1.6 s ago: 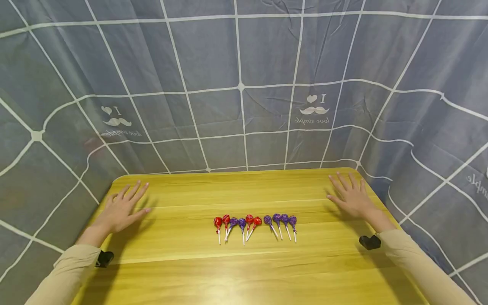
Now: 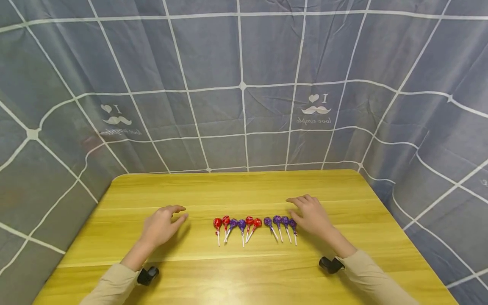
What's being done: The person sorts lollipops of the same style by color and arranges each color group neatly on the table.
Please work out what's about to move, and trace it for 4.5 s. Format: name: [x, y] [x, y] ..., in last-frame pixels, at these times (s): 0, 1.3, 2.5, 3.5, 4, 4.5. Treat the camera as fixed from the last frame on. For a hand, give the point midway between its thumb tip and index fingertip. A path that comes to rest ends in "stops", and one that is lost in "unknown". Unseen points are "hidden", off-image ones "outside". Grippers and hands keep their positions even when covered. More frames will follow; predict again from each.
left hand: [184, 212] [211, 219] [217, 222] [218, 223] [215, 221] [211, 218]
right hand: [286, 206] [257, 221] stops

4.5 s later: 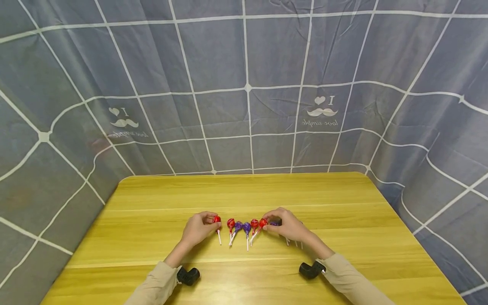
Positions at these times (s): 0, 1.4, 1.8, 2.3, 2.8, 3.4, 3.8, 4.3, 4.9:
red lollipop: [218, 224] [204, 210] [201, 207] [203, 194] [208, 185] [211, 176] [215, 176] [215, 178] [218, 178]
red lollipop: [262, 225] [259, 213] [259, 205] [247, 193] [242, 185] [234, 176] [228, 177] stops
left hand: [216, 220] [203, 206] [200, 202] [202, 190] [205, 181] [209, 173] [211, 172] [213, 174] [215, 175]
right hand: [259, 225] [259, 211] [258, 203] [246, 190] [242, 181] [232, 173] [226, 173] stops

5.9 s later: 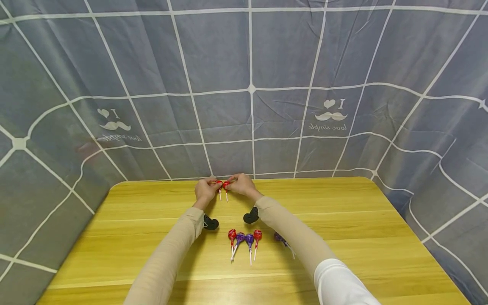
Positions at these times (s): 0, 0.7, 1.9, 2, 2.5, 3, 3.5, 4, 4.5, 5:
left hand: [216, 182] [217, 182] [217, 183] [217, 183] [217, 182] [217, 183] [216, 182] [210, 180] [210, 195] [211, 207]
right hand: [223, 186] [226, 185] [226, 182] [225, 182] [224, 183] [224, 183] [226, 183] [236, 181] [253, 184] [266, 199]

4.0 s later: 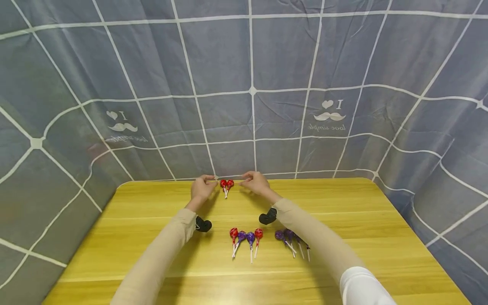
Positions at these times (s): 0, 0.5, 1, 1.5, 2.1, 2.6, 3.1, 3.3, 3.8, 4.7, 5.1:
left hand: [213, 180] [213, 194] [214, 206] [223, 217] [228, 224] [235, 224] [240, 230] [240, 231] [242, 233] stops
right hand: [237, 181] [254, 184] [267, 198] [273, 215] [284, 225] [285, 228] [285, 231] stops

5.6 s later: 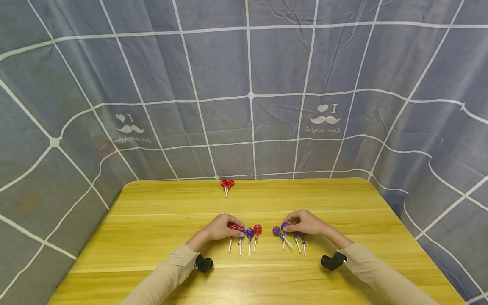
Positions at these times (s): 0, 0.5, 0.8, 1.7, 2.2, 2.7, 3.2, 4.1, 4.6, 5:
purple lollipop: [242, 233] [241, 230] [240, 226] [224, 214] [220, 206] [220, 203] stops
purple lollipop: [285, 230] [287, 224] [290, 219] [268, 207] [249, 202] [237, 200] [232, 202] stops
left hand: [242, 232] [242, 228] [240, 223] [223, 210] [217, 202] [217, 200] stops
right hand: [282, 228] [283, 223] [286, 218] [265, 204] [247, 199] [235, 198] [229, 199] stops

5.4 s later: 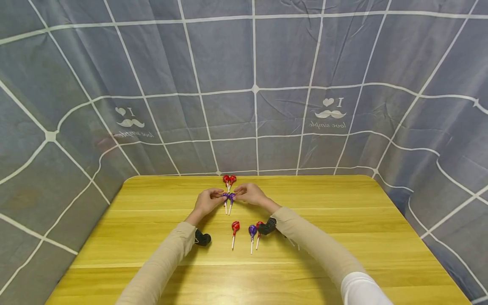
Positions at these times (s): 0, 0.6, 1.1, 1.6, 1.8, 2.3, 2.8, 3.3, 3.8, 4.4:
left hand: [222, 195] [219, 196] [223, 205] [226, 217] [230, 220] [235, 221] [235, 224] stops
right hand: [231, 195] [246, 195] [258, 205] [264, 218] [263, 220] [258, 225] [256, 227] stops

